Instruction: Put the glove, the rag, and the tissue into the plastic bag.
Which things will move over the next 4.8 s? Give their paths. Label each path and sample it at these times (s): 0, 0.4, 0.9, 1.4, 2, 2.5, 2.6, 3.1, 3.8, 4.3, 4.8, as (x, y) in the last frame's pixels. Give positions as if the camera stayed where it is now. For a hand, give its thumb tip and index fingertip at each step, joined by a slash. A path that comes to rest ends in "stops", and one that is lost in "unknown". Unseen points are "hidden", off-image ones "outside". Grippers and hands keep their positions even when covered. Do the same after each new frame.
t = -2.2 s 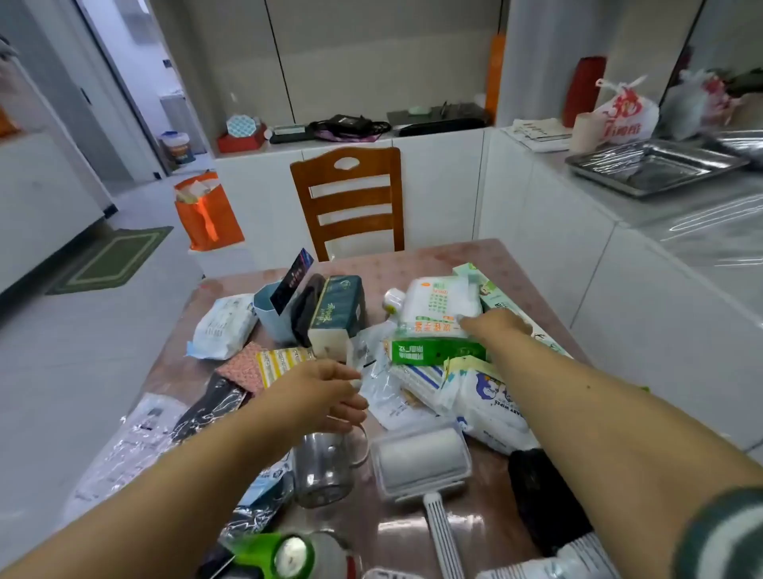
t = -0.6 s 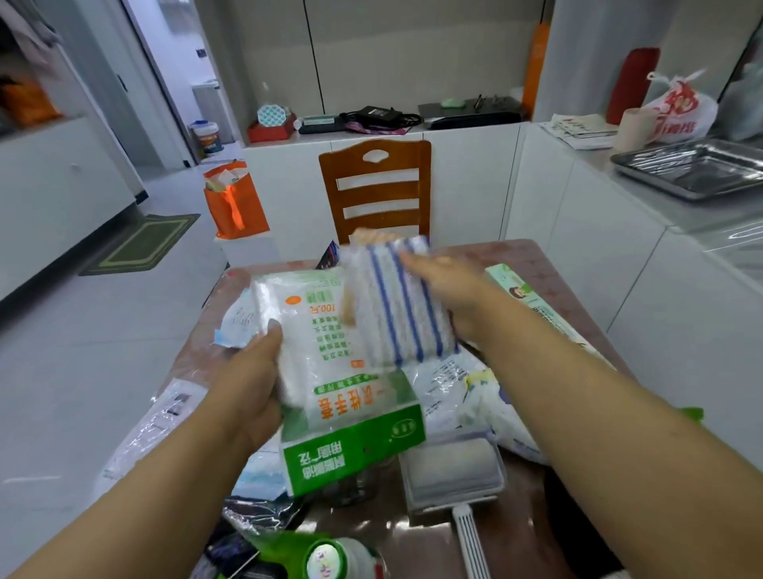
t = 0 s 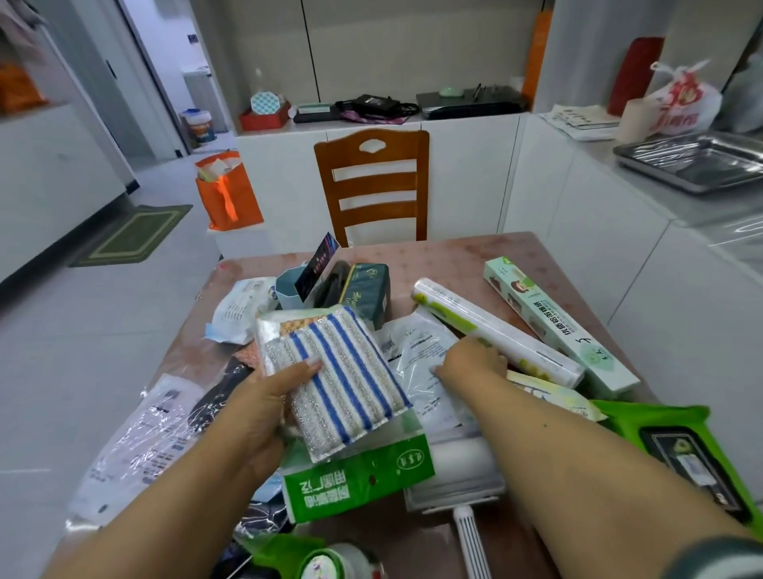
disposable glove pack with green header: (346, 436) (343, 443) (334, 448) (324, 441) outside outside outside outside outside outside hidden
blue-striped sponge cloth: (337, 382) (328, 390) (314, 414) hidden hidden hidden hidden hidden hidden hidden hidden
white printed pouch with dark contents: (420, 364) (418, 369) (447, 317) (326, 548) hidden hidden hidden hidden outside hidden hidden
flat white labeled packet: (141, 444) (141, 444) (141, 444) (141, 444) (141, 444) (141, 444) (141, 444) (141, 444) (141, 444) (141, 444) (56, 481)
left hand: (324, 367)/(323, 351) (320, 371)/(318, 353) (308, 373)/(305, 360) (221, 345)/(308, 352) outside/(82, 575) outside outside outside outside outside/(9, 576) outside/(33, 555)
right hand: (431, 366)/(469, 350) (432, 369)/(476, 344) (471, 257)/(478, 259) (409, 359)/(407, 348) outside/(175, 474) unknown

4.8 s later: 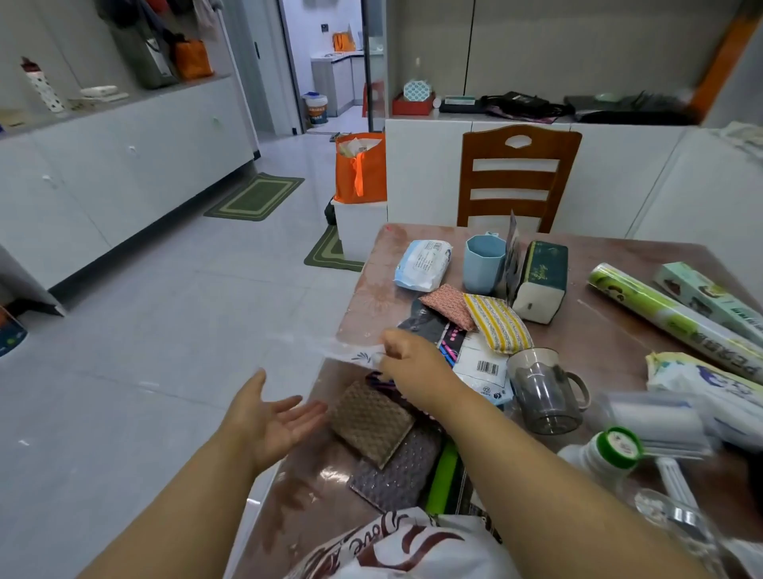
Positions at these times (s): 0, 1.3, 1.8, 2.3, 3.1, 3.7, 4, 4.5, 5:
flat white labeled packet: (334, 351) (345, 442) (318, 502) (314, 505) hidden hidden hidden hidden hidden
packaged black eye mask: (387, 387) (354, 403) (383, 496) (380, 499) (407, 470) (422, 447) (420, 448) (420, 445) (416, 476)
light blue and white packet: (483, 368) (483, 368) (368, 416) (367, 418) (414, 382) (426, 368) (429, 370) (428, 370) (376, 318)
packaged black eye mask: (432, 328) (432, 328) (432, 328) (423, 330) (369, 387) (387, 375) (386, 379) (385, 378) (344, 380)
yellow-striped sponge cloth: (498, 322) (498, 322) (498, 322) (498, 322) (515, 328) (473, 331) (440, 307) (437, 279) (394, 357)
left hand: (273, 369)/(308, 400) (285, 368)/(345, 415) (350, 428)/(352, 431) (350, 422)/(352, 429) (369, 392)/(363, 400) (390, 379)/(381, 386) (389, 384)/(381, 388) (381, 376)/(373, 375) (359, 340)/(368, 356)
right hand: (373, 359)/(384, 365) (382, 413)/(386, 409) (397, 354)/(399, 356) (420, 359)/(421, 363) (460, 318)/(492, 309) (475, 324)/(508, 320) (431, 305)/(460, 296) (432, 265)/(456, 273) (382, 347)/(424, 307)

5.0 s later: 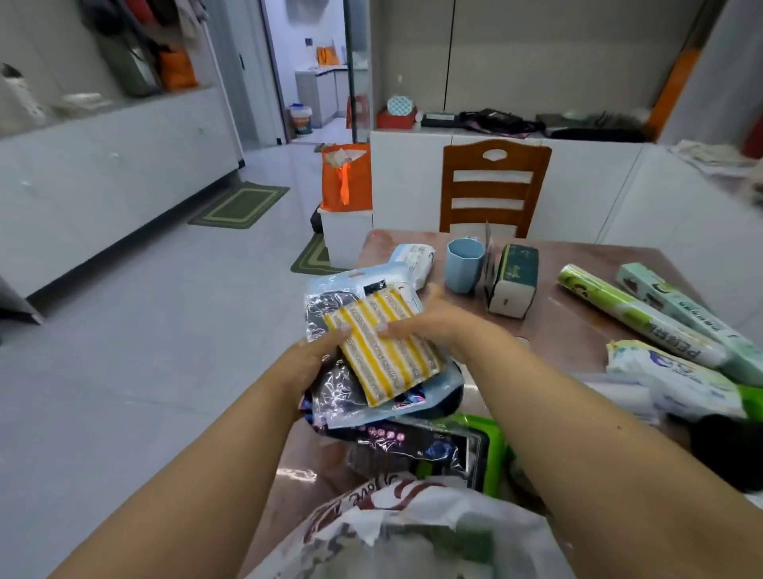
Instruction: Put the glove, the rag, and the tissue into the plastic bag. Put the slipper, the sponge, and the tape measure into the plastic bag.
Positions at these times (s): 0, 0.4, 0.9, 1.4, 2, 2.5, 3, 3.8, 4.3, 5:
white plastic shopping bag: (411, 531) (411, 531) (411, 531) (411, 531) outside outside (347, 546) (369, 515) stops
packaged black eye mask: (405, 439) (410, 505) outside outside outside outside outside hidden hidden hidden
light blue and white packet: (370, 304) (389, 291) (450, 476) outside outside outside outside hidden hidden hidden
packaged black eye mask: (340, 364) (338, 347) (367, 469) outside outside outside stops
yellow-striped sponge cloth: (384, 344) (405, 347) (458, 531) outside outside outside stops
pink patterned sponge cloth: hidden (382, 280) (433, 434) (395, 552) outside outside hidden hidden hidden hidden
packaged black eye mask with neon strip: (490, 265) (490, 265) (490, 265) (490, 265) (490, 265) (490, 265) (490, 265) (486, 258) (479, 259) (479, 279)
left hand: (353, 326)/(361, 343) (359, 331)/(365, 346) (235, 468)/(259, 537) outside (95, 547)/(150, 565) (56, 469)/(181, 483) (283, 402)/(303, 441) (454, 249)/(436, 279) (443, 257)/(445, 287) (490, 281)/(480, 266)
right hand: (374, 332)/(409, 300) (397, 339)/(396, 321) (466, 538)/(458, 450) outside/(418, 538) outside (338, 551)/(350, 511) (426, 458)/(478, 488) (493, 267)/(494, 280) (497, 228)/(497, 215) (675, 241)/(656, 284)

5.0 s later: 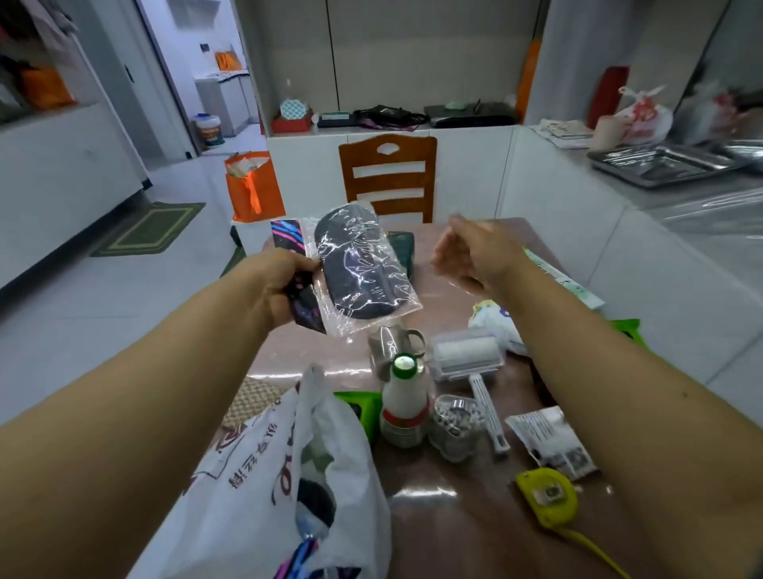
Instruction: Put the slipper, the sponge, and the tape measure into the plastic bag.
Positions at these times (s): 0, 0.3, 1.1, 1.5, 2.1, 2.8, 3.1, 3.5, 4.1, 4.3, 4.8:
white plastic shopping bag: (280, 495) (280, 495) (280, 495) (280, 495) (280, 495) (280, 495) (280, 495) (280, 495) (258, 530) (251, 543) (278, 514)
packaged black eye mask with neon strip: (348, 269) (392, 282) (447, 314) (463, 319) (471, 330) (442, 309) (295, 352) (300, 383) (226, 525) outside outside
left hand: (316, 269)/(314, 257) (362, 278)/(355, 268) (416, 306)/(412, 305) (426, 311)/(427, 310) (435, 311)/(442, 314) (386, 274)/(408, 289) (190, 305)/(220, 341) outside/(216, 562) (47, 502)/outside (76, 557)/outside (206, 353)/(196, 391)
right hand: (447, 214)/(437, 251) (506, 300)/(512, 323) (559, 443)/(538, 412) (562, 393)/(556, 343) (561, 360)/(577, 350) (448, 302)/(437, 288) (304, 355)/(306, 311) (322, 352)/(314, 325) (261, 503)/(260, 502) (209, 528)/(242, 541) (303, 304)/(312, 318)

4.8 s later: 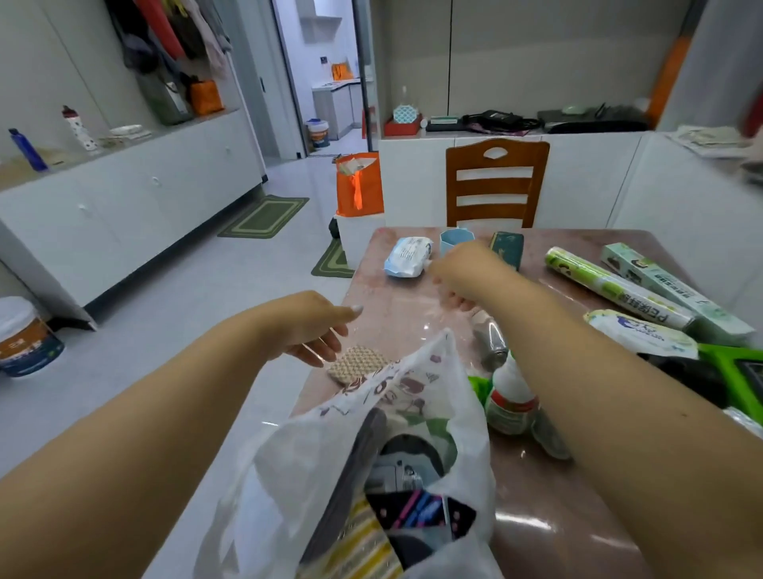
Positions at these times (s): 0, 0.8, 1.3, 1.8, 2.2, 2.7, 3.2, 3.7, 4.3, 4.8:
white plastic shopping bag: (358, 478) (358, 478) (358, 478) (358, 478) (358, 478) (356, 494) (337, 497) (342, 511) stops
tan woven sponge cloth: (358, 364) (371, 358) (371, 366) (392, 354) (470, 256) (388, 429) (339, 426) stops
purple-gray sponge cloth: hidden (405, 366) (410, 344) (417, 316) (424, 286) (348, 495) hidden hidden hidden hidden
yellow tape measure: (675, 513) (675, 513) (675, 513) (675, 513) (675, 513) (675, 513) (675, 513) (632, 497) (661, 487) (624, 484)
small toothpick jar with yellow lid: outside outside outside outside outside outside outside outside outside (680, 491)
left hand: (363, 307)/(349, 337) (372, 339)/(357, 345) (362, 344)/(355, 364) (374, 329)/(371, 347) (443, 396)/(382, 400) (320, 366)/(278, 400) (424, 354)/(383, 369) (636, 401)/(596, 404) (667, 458)/(688, 482) (635, 440)/(650, 464)
right hand: (438, 280)/(442, 294) (399, 327)/(420, 337) (380, 348)/(402, 354) (377, 338)/(398, 338) (464, 233)/(468, 244) (403, 425)/(407, 433) (545, 374)/(554, 398) (619, 501)/(630, 467) outside (664, 496)/(668, 475)

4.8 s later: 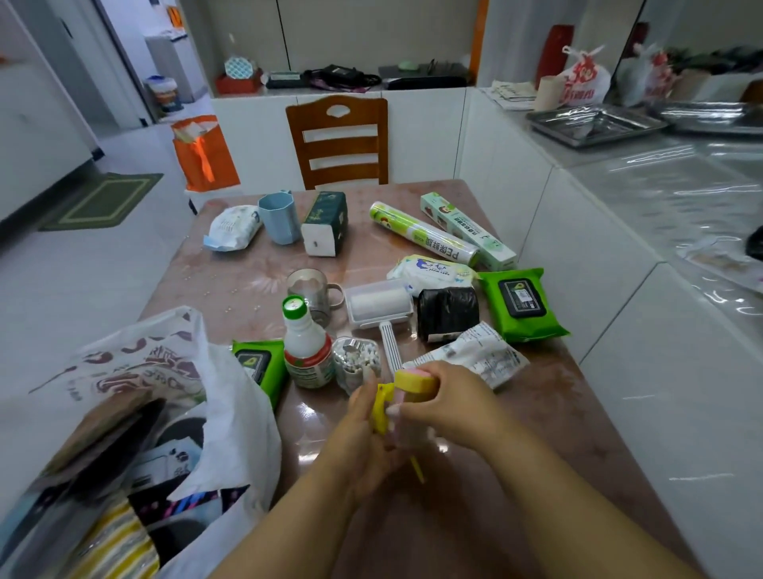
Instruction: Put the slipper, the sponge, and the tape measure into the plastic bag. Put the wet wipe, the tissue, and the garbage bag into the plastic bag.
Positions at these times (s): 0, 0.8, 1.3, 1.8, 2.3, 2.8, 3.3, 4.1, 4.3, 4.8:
yellow tape measure: (384, 408) (333, 428) (265, 427) (16, 451) (127, 424) (134, 427) (134, 427) (134, 427) (134, 427) hidden
small toothpick jar with yellow lid: (412, 404) (303, 440) (206, 452) (37, 465) (128, 489) (124, 509) (114, 505) hidden hidden hidden
cotton swab container: (355, 363) (354, 364) (332, 310) (169, 399) (186, 396) (196, 398) stops
green wet wipe pack with black lid: (259, 368) (259, 368) (259, 368) (259, 368) (259, 368) (259, 368) (259, 368) (246, 352) (239, 348) (220, 225)
left hand: (379, 370)/(407, 385) (303, 422)/(348, 415) (170, 440)/(276, 410) (43, 418)/(67, 420) (54, 391)/(69, 426) (86, 340)/(106, 374) (187, 184)/(197, 224) (251, 365)/(242, 358) (242, 366)/(240, 356) (212, 227)/(226, 239)
right hand: (392, 412)/(408, 392) (332, 392)/(359, 360) (292, 339)/(327, 279) (82, 420)/(157, 385) (147, 384)/(154, 398) (114, 546)/(122, 488) (257, 221)/(258, 230) (314, 256)/(322, 266) (333, 244)/(338, 255) (419, 250)/(439, 252)

